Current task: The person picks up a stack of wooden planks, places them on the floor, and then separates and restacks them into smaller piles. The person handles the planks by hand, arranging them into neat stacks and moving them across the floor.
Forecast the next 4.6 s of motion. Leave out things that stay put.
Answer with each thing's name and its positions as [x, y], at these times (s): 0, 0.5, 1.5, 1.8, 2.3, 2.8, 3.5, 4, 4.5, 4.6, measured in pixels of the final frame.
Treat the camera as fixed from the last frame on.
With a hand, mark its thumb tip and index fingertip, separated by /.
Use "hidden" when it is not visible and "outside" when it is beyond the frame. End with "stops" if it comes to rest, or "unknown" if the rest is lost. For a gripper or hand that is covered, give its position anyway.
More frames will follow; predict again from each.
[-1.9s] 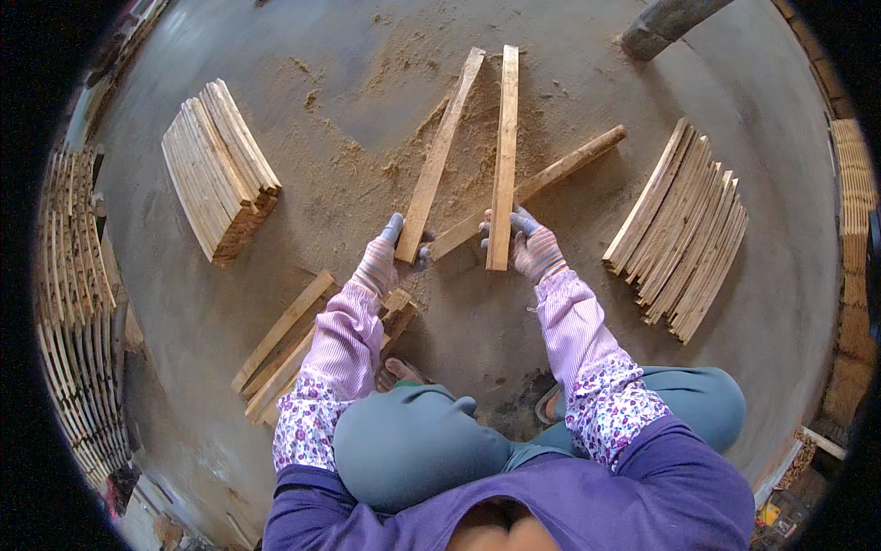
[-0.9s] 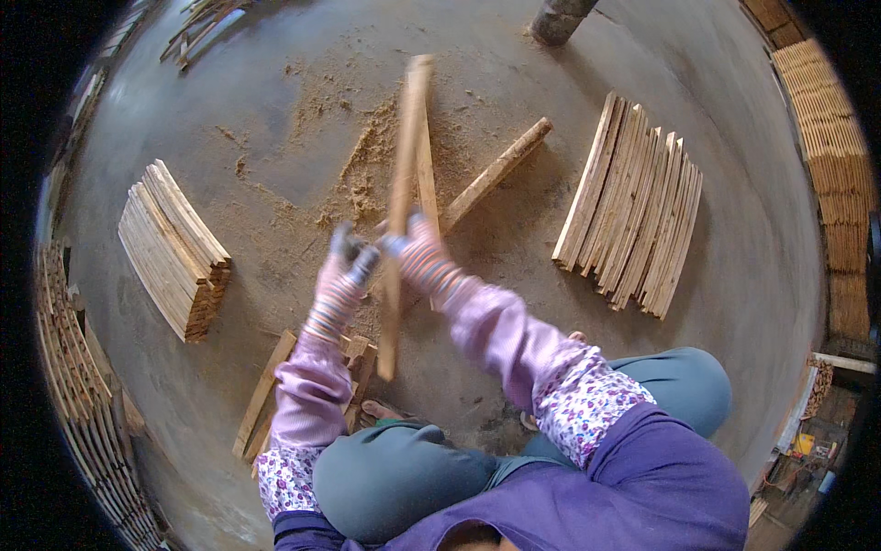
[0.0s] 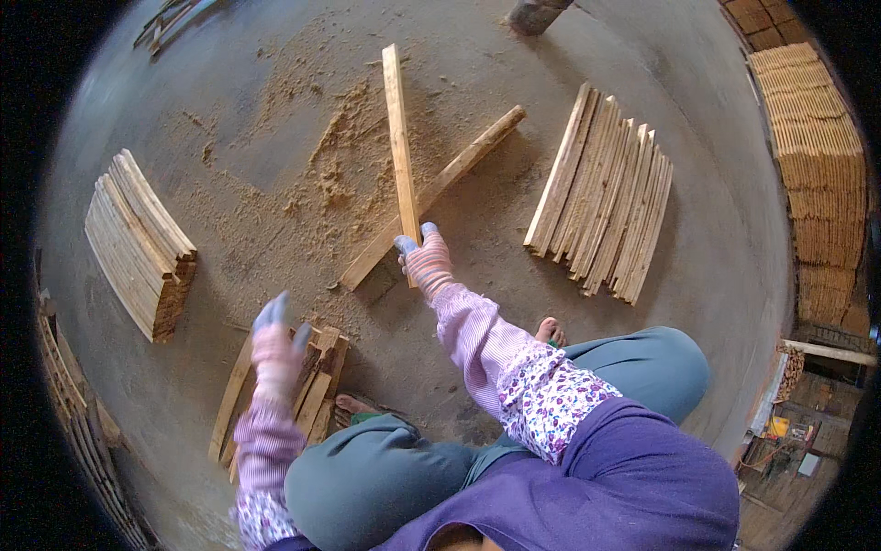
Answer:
wooden plank: [401, 158] [495, 160] [473, 177] [473, 177] [473, 177] [442, 156] [348, 183] [356, 167] [382, 155] [370, 158]
wooden plank: [434, 191] [390, 180] [375, 210] [317, 131] hidden hidden hidden hidden hidden hidden
wooden plank: hidden hidden [383, 176] [368, 199] [379, 208] [329, 197] [294, 212] [232, 185] [119, 219] [115, 229]
left hand: [306, 333]/[280, 297] [358, 284]/[344, 263] [367, 298]/[366, 288] [358, 302]/[346, 288] [391, 315]/[376, 278] [360, 301]/[358, 269] [343, 296]/[335, 269] [276, 255]/[269, 256] [155, 248]/[144, 259] [154, 253]/[139, 261]
right hand: [389, 240]/[406, 236] [464, 225]/[487, 219] [374, 328]/[374, 322] [356, 238]/[357, 219] [460, 195]/[500, 173] [421, 229]/[433, 216] [380, 230]/[364, 245] [380, 228]/[379, 224] [402, 228]/[403, 220] [396, 227]/[396, 219]

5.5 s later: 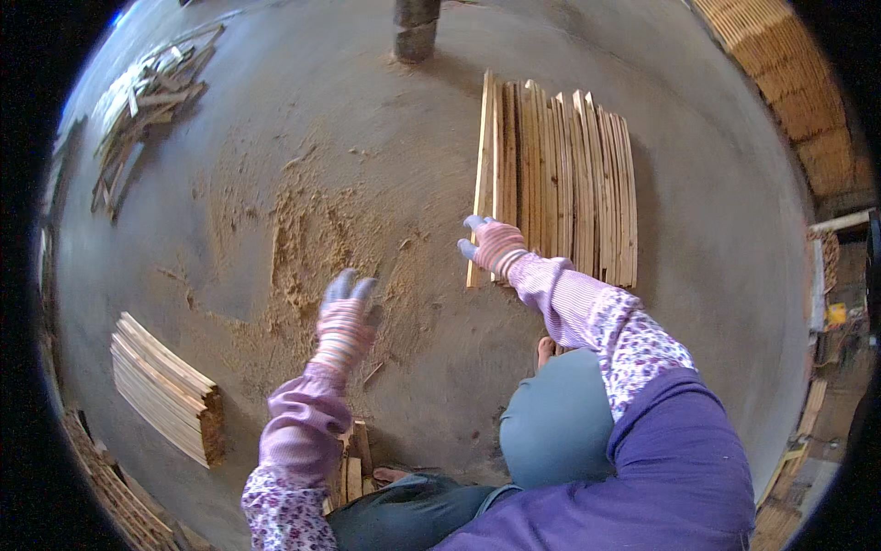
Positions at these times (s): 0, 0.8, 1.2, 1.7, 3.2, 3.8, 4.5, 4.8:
wooden plank: [483, 176] [479, 163] [478, 154] [476, 175] hidden hidden hidden hidden
bundle of wooden planks: [527, 179] [525, 186] [521, 174] [527, 199] [590, 197] [591, 209] [553, 60] [511, 95]
bundle of wooden planks: [599, 190] [599, 190] [599, 190] [599, 190] hidden hidden [634, 87] [588, 106]
left hand: [375, 314]/[372, 280] [479, 254]/[459, 237] [486, 220]/[457, 192] [526, 245]/[484, 217] [588, 229]/[551, 196] [589, 228]/[573, 222] [508, 179]/[478, 147] [484, 217]/[455, 177]
right hand: [468, 247]/[477, 228] [525, 308]/[537, 303] [533, 238]/[560, 218] [541, 249]/[567, 238] [634, 226]/[637, 227] [617, 229]/[605, 239] [580, 176]/[566, 159] [534, 208]/[529, 187]

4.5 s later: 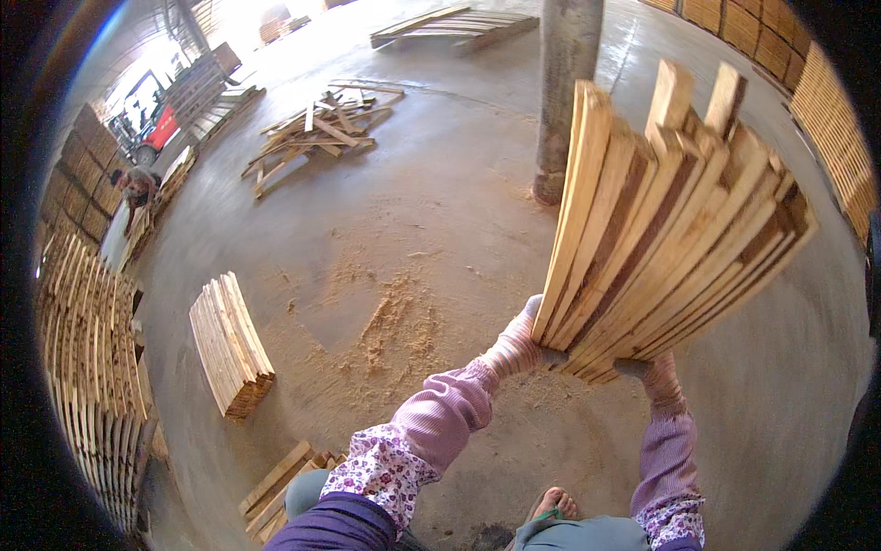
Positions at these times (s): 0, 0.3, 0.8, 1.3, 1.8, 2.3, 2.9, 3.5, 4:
bundle of wooden planks: [647, 234] [604, 259] [695, 263] hidden hidden hidden outside outside outside
bundle of wooden planks: [709, 275] [664, 286] [755, 270] hidden hidden hidden outside outside outside
left hand: [564, 341]/[556, 303] [539, 364]/[531, 321] [565, 348]/[566, 236] unknown
right hand: [628, 356]/[626, 337] [584, 372]/[590, 352] [630, 411]/[628, 390] unknown

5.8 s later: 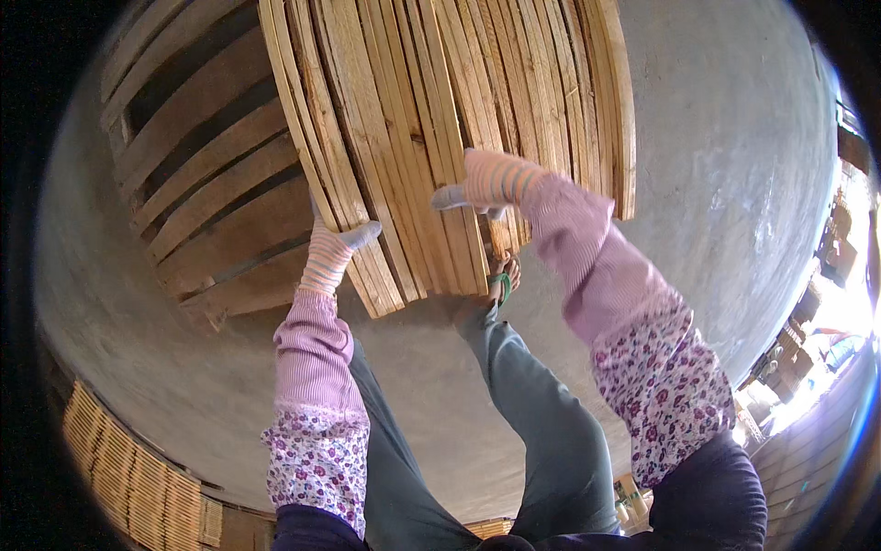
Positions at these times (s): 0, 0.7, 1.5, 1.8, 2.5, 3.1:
bundle of wooden planks: [385, 145] [405, 119] [268, 182] [289, 174] [264, 165] [264, 165]
left hand: [382, 225]/[349, 186] [410, 217]/[335, 183] [285, 256]/[229, 239] [290, 222]/[251, 204] [290, 259]/[237, 231] [243, 491]/[227, 469]
right hand: [439, 207]/[478, 186] [441, 221]/[501, 168] [312, 266]/[367, 198] [358, 234]/[370, 204] [506, 378]/[520, 369] [449, 489]/[466, 460]

